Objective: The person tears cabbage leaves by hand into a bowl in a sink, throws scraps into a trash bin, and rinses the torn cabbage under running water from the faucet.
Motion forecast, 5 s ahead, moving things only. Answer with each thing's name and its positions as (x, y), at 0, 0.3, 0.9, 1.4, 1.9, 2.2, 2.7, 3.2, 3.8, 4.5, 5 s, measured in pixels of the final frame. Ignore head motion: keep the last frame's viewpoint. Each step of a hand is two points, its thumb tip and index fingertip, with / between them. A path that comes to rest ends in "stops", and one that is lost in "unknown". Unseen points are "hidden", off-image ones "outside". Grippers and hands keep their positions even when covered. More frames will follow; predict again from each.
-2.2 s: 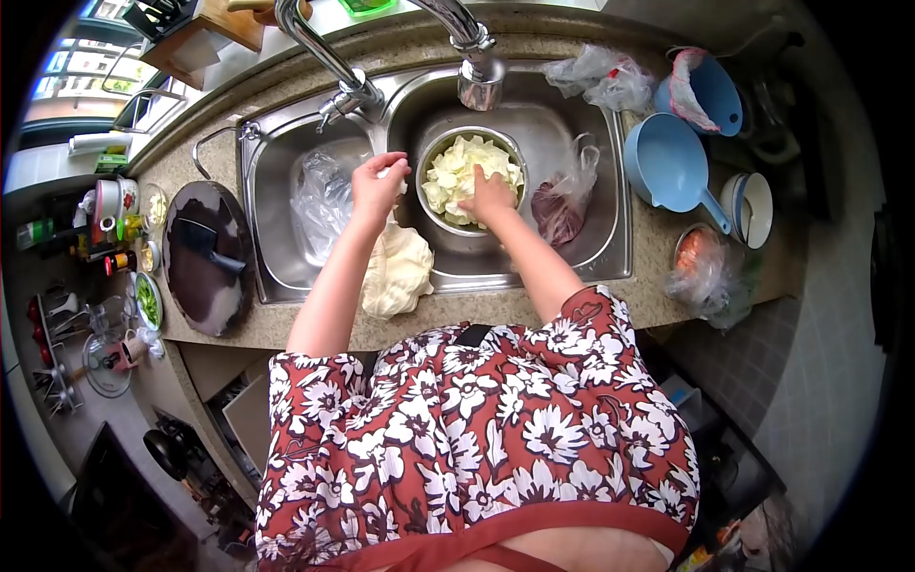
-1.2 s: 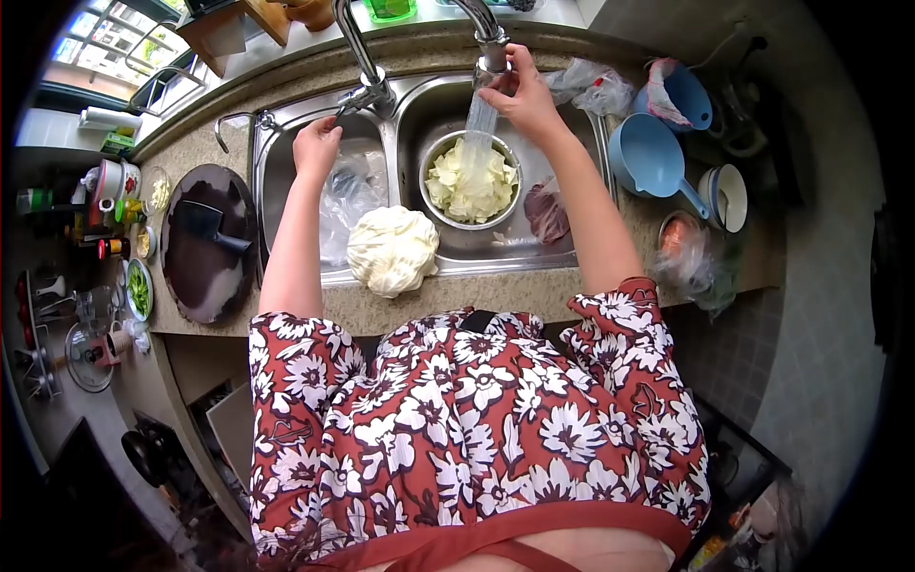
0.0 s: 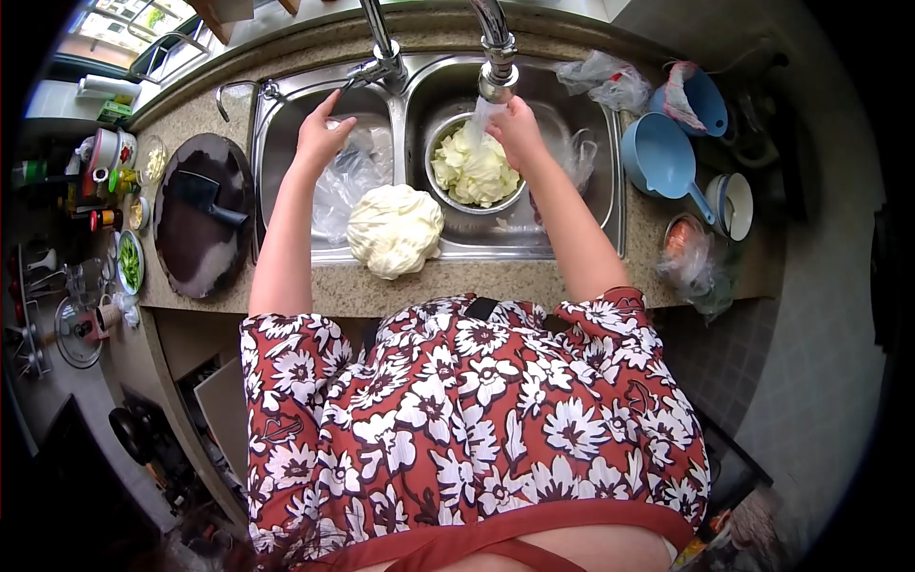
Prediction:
chrome faucet spout with spray head: (497, 74) (497, 74) (496, 76) (494, 81) (503, 80) (500, 79) (490, 82) (485, 91) stops
small cabbage leaf piece: hidden hidden hidden hidden hidden hidden hidden hidden (340, 249) (374, 231) (394, 214)
left hand: (353, 122)/(340, 94) (436, 109)/(432, 74) (514, 97)/(504, 75) (513, 99)/(504, 68) (519, 93)/(510, 74) (515, 96)/(506, 76) (505, 106)/(497, 83) (358, 197)/(363, 187) (300, 225)/(342, 210) (368, 225)/(378, 212) (380, 212)/(388, 218)
right hand: (487, 111)/(489, 92) (475, 110)/(467, 112) (489, 185)/(484, 166) (468, 186)/(479, 154) (476, 171)/(473, 141) (471, 181)/(471, 149) (472, 134)/(463, 131) (481, 158)/(476, 157) (408, 217)/(386, 201) (390, 232)/(387, 222) (403, 213)/(405, 223)

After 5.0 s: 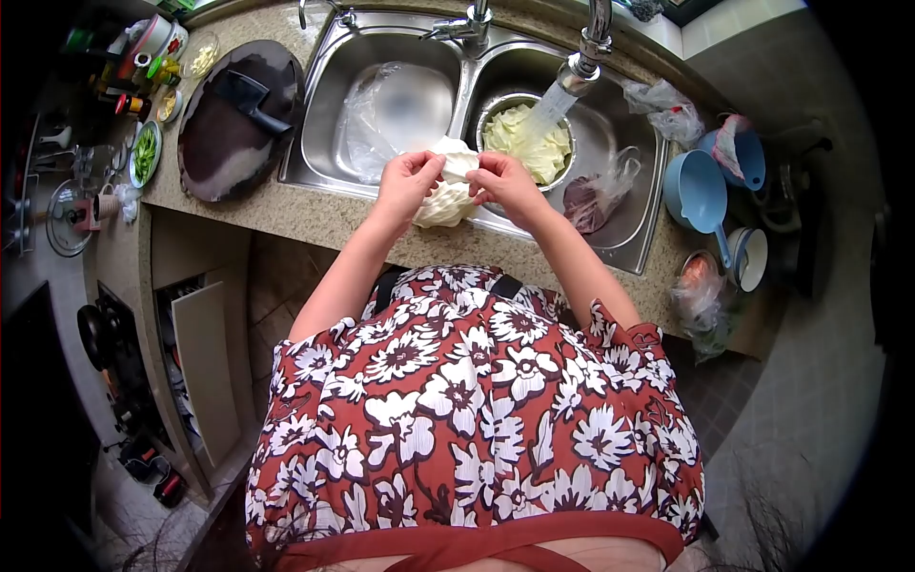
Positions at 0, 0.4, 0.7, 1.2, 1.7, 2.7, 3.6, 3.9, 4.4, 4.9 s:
head of cabbage: (443, 196) (443, 196) (443, 196) (443, 196) (443, 196) (443, 196) (429, 181) (438, 174) (461, 166) (451, 167)
small cabbage leaf piece: (456, 164) (463, 169) (458, 179) (411, 187) (403, 196) (413, 63) hidden hidden hidden hidden
left hand: (441, 158)/(447, 167) (476, 176)/(475, 182) (459, 165)/(466, 172) (416, 172)/(426, 164) (402, 179)/(407, 173) (419, 42)/(416, 38) (382, 180)/(381, 189) (436, 197)/(417, 196) (441, 172)/(421, 170) (435, 180)/(420, 182)
right hand: (467, 164)/(464, 176) (472, 161)/(474, 174) (486, 152)/(482, 163) (533, 159)/(533, 160) (540, 114)/(534, 111) (539, 136)/(534, 136) (435, 195)/(423, 151) (440, 183)/(448, 140) (470, 178)/(475, 140) (472, 175)/(474, 159)

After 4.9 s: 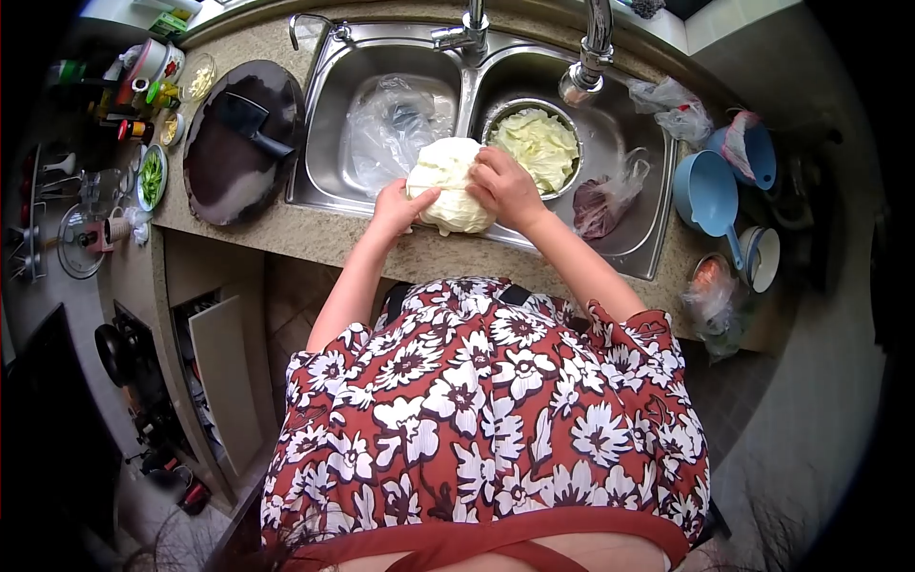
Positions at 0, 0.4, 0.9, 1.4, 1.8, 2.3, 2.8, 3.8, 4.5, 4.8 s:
head of cabbage: (450, 184) (450, 184) (452, 187) (454, 185) (454, 189) (455, 189) (455, 188) (461, 187) (469, 192) (469, 194)
left hand: (438, 192)/(424, 192) (438, 191)/(424, 191) (439, 194)/(427, 190) (440, 200)/(425, 194) (440, 196)/(424, 192) (443, 195)/(429, 190) (441, 199)/(426, 194) (441, 195)/(429, 182) (446, 204)/(438, 181) (446, 204)/(439, 180)
right hand: (473, 188)/(475, 172) (479, 185)/(480, 175) (481, 174)/(478, 168) (490, 142)/(486, 136) (476, 161)/(477, 154) (467, 166)/(467, 160) (465, 162)/(467, 146) (465, 176)/(473, 140) (491, 146)/(491, 138) (491, 130)/(491, 119)

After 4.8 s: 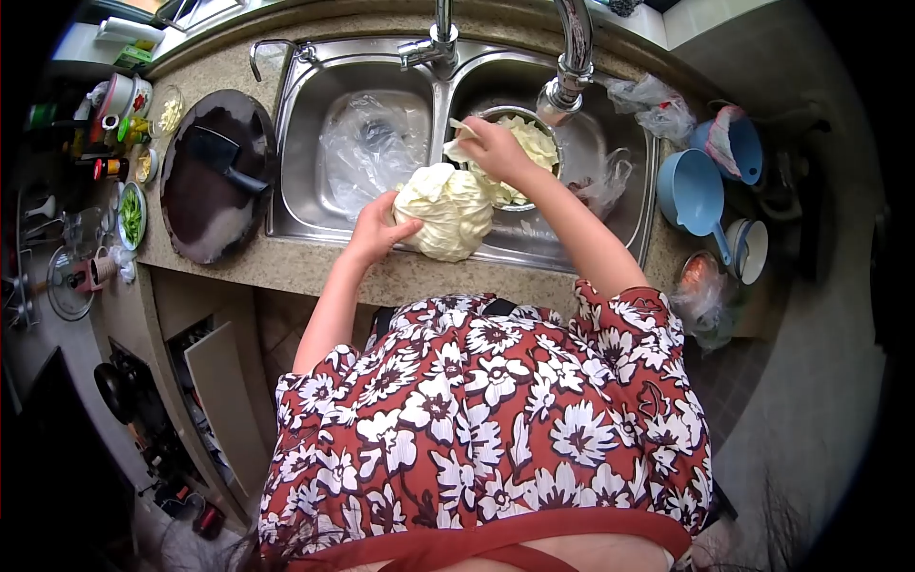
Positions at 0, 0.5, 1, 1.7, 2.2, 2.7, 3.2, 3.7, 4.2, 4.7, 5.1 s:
head of cabbage: (445, 212) (451, 213) (438, 215) (427, 199) (440, 203) stops
pale green cabbage leaf: (463, 144) (437, 150) (502, 163) (503, 181) (498, 169) (525, 160) (563, 163) (539, 152) (520, 158) (552, 158) hidden
left hand: (422, 225)/(414, 200) (428, 224)/(420, 198) (417, 230)/(406, 206) (399, 216)/(389, 210) (494, 178)/(495, 143) (519, 168)/(515, 155) (507, 140)/(495, 133) (547, 162)/(527, 144) (522, 161)/(516, 152) (529, 146)/(512, 125) (514, 158)/(507, 141)
right hand: (462, 146)/(462, 134) (439, 168)/(444, 148) (500, 171)/(509, 152) (499, 185)/(501, 172) (507, 191)/(509, 168) (530, 163)/(530, 165) (577, 140)/(562, 145) (559, 138)/(538, 137) (533, 145)/(522, 146) (545, 151)/(546, 151) (502, 183)/(515, 152)

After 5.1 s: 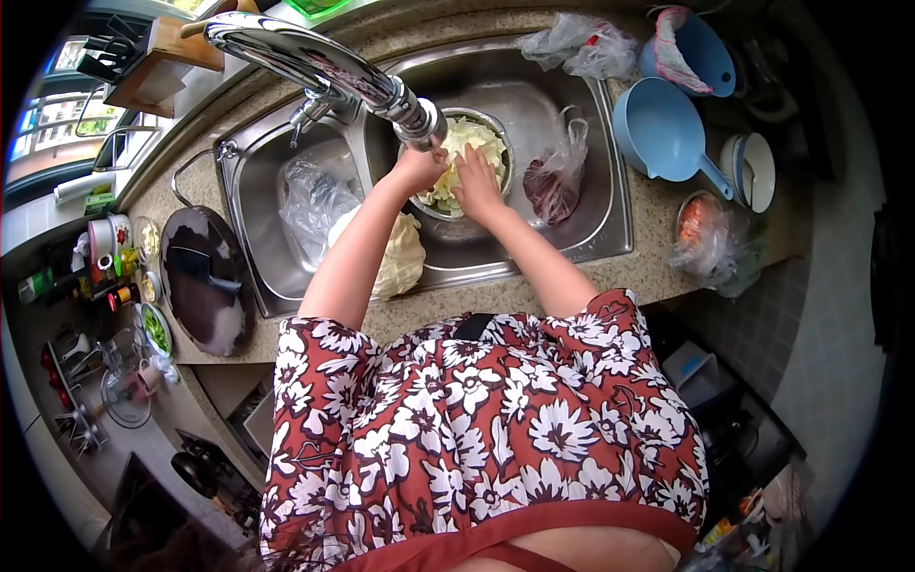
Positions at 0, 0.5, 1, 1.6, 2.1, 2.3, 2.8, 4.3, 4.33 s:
head of cabbage: (383, 253) (383, 253) (368, 257) (359, 267) (373, 265) (374, 269) (367, 270) (377, 262) (379, 262)
left hand: (451, 169)/(442, 151) (395, 156)/(405, 152) (348, 249)/(327, 232) (353, 239)/(342, 234) (367, 244)/(352, 241) (371, 249)/(351, 242) (364, 246)/(350, 244) (359, 253)/(359, 253) (360, 252)/(358, 252)
right hand: (456, 191)/(458, 156) (460, 181)/(448, 164) (400, 225)/(395, 207) (358, 230)/(339, 218) (391, 240)/(376, 232) (398, 247)/(389, 241) (419, 283)/(416, 280) (472, 233)/(469, 225) (472, 231)/(467, 222)

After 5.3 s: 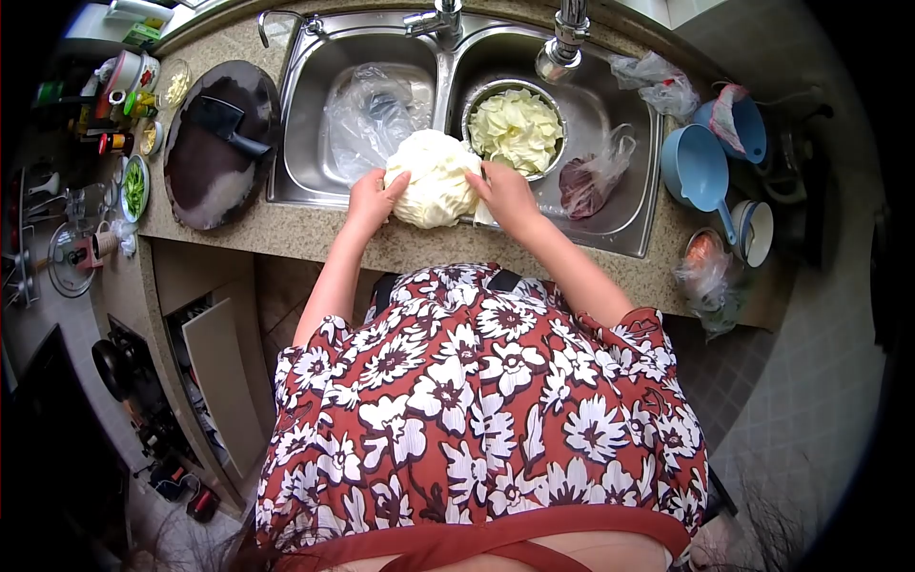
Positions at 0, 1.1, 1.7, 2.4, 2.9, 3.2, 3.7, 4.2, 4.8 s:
head of cabbage: (433, 179) (440, 179) (467, 170) stops
large white cabbage leaf: (485, 213) (516, 173) (517, 172) (531, 150) (516, 152) (531, 172) (526, 160) (536, 147) (516, 123)
left hand: (406, 177)/(394, 178) (407, 175)/(390, 179) (489, 139)/(478, 140) (522, 119)/(516, 128) (511, 120)/(501, 119) (512, 149)/(500, 137) (523, 124)/(519, 143) (534, 153)/(522, 141) (506, 113)/(491, 104)
right hand: (465, 182)/(485, 184) (511, 156)/(502, 159) (518, 167)/(509, 139) (537, 141)/(535, 126) (520, 165)/(520, 146) (552, 158)/(546, 139) (532, 151)/(534, 142) (564, 118)/(560, 128) (534, 116)/(526, 118)

